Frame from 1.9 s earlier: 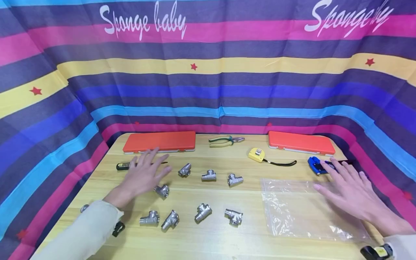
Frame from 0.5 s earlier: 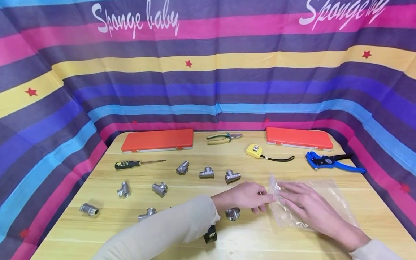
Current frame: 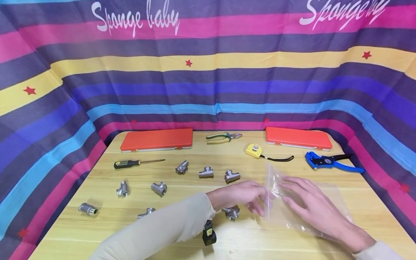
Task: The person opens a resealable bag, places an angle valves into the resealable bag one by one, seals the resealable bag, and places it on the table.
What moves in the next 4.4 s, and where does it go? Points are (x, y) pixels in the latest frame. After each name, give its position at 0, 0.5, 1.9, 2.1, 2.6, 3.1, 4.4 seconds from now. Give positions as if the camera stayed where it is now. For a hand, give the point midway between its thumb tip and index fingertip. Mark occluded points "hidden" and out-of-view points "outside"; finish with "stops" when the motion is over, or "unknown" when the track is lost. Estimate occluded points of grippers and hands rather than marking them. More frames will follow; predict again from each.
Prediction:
clear resealable bag: (308, 204) (313, 209) (311, 207) (311, 205) (314, 207) (318, 203) (308, 198)
left hand: (272, 201) (277, 212) (270, 206) (275, 202) (272, 203) (275, 202) (273, 193)
right hand: (282, 193) (276, 199) (291, 204) (286, 205) (281, 195) (290, 188) (284, 194)

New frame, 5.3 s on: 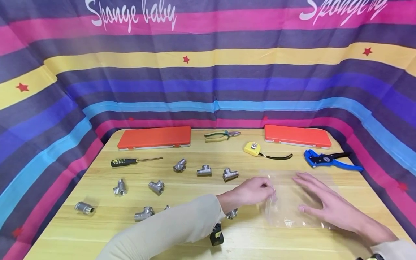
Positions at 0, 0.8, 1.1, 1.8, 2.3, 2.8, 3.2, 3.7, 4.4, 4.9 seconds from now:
metal angle valve: (229, 175) (229, 175) (229, 175) (229, 175) (230, 177) (249, 186) (263, 196) (281, 196) stops
left hand: (276, 196) (285, 182) (288, 186) (237, 170) (227, 178) (246, 189) (262, 200) (269, 196) (201, 169) (200, 176)
right hand: (296, 195) (303, 190) (297, 187) (292, 189) (294, 187) (291, 188) (285, 189) (284, 189) (285, 190) (287, 191)

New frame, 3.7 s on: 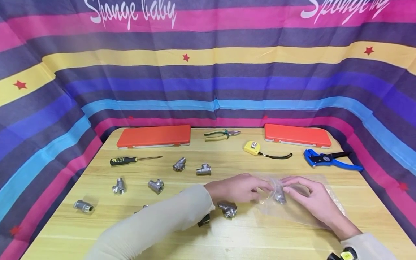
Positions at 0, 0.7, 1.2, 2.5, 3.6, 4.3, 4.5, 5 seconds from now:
metal angle valve: (204, 170) (204, 170) (206, 170) (283, 203) (283, 203) (283, 203) (283, 203) hidden
metal angle valve: (228, 209) (228, 209) (228, 209) (228, 209) (228, 208) (262, 195) (270, 197) hidden
left hand: (269, 196) (200, 168) (200, 175) (267, 200) (221, 208) (255, 197) (264, 198) (246, 196)

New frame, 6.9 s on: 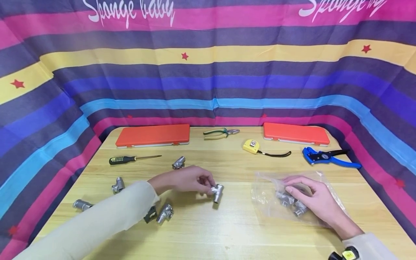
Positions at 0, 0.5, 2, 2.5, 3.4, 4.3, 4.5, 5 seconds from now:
metal angle valve: (217, 193) (263, 194) hidden hidden hidden hidden hidden hidden
metal angle valve: (179, 162) (179, 162) (179, 163) (181, 165) (255, 194) (284, 202) stops
left hand: (212, 195) (259, 197) (174, 167) (175, 166) (249, 194) (256, 194) (225, 181) (155, 178)

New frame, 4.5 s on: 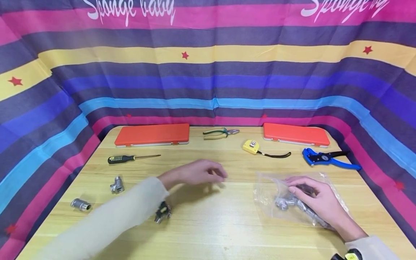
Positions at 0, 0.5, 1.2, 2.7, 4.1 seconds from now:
metal angle valve: (154, 184) (154, 183) (185, 177) hidden hidden
left hand: (224, 182) (154, 177) (178, 182) (236, 189) (133, 213)

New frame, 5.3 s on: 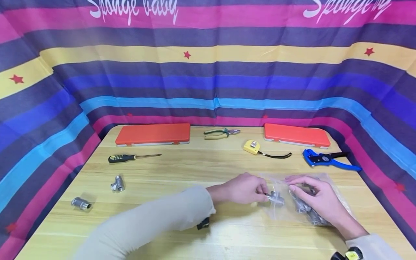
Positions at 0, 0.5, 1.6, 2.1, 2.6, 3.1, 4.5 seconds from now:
metal angle valve: (274, 197) (294, 200) (294, 200) (294, 200) (294, 200) (294, 200) hidden
metal angle valve: (164, 213) (164, 213) (164, 213) (165, 207) (172, 200) (239, 194) hidden
left hand: (268, 202) (275, 205) (158, 210) (158, 212) (165, 203) (232, 198) (195, 180)

